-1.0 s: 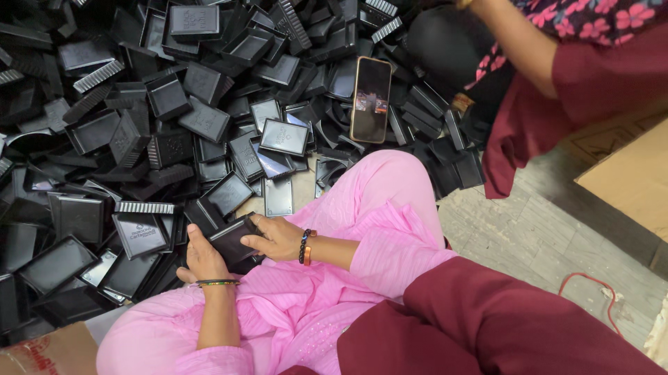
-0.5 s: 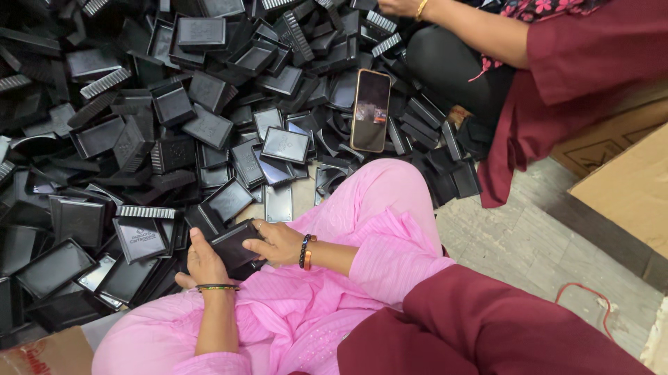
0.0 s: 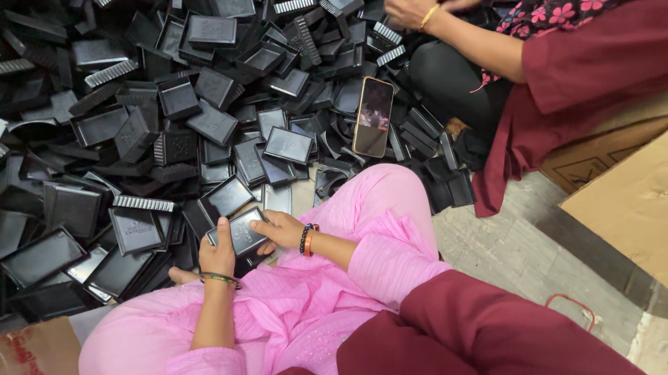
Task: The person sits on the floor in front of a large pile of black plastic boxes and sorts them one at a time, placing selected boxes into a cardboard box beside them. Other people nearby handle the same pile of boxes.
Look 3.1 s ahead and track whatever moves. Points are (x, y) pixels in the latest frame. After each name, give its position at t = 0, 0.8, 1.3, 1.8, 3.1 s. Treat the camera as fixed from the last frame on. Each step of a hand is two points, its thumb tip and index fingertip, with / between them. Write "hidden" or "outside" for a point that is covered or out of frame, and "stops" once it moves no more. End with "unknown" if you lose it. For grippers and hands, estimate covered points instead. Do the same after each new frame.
right hand: (252, 223)/(254, 228) (252, 223)/(258, 230) (248, 227)/(250, 229) (248, 227)/(252, 231) (252, 229)/(254, 243)

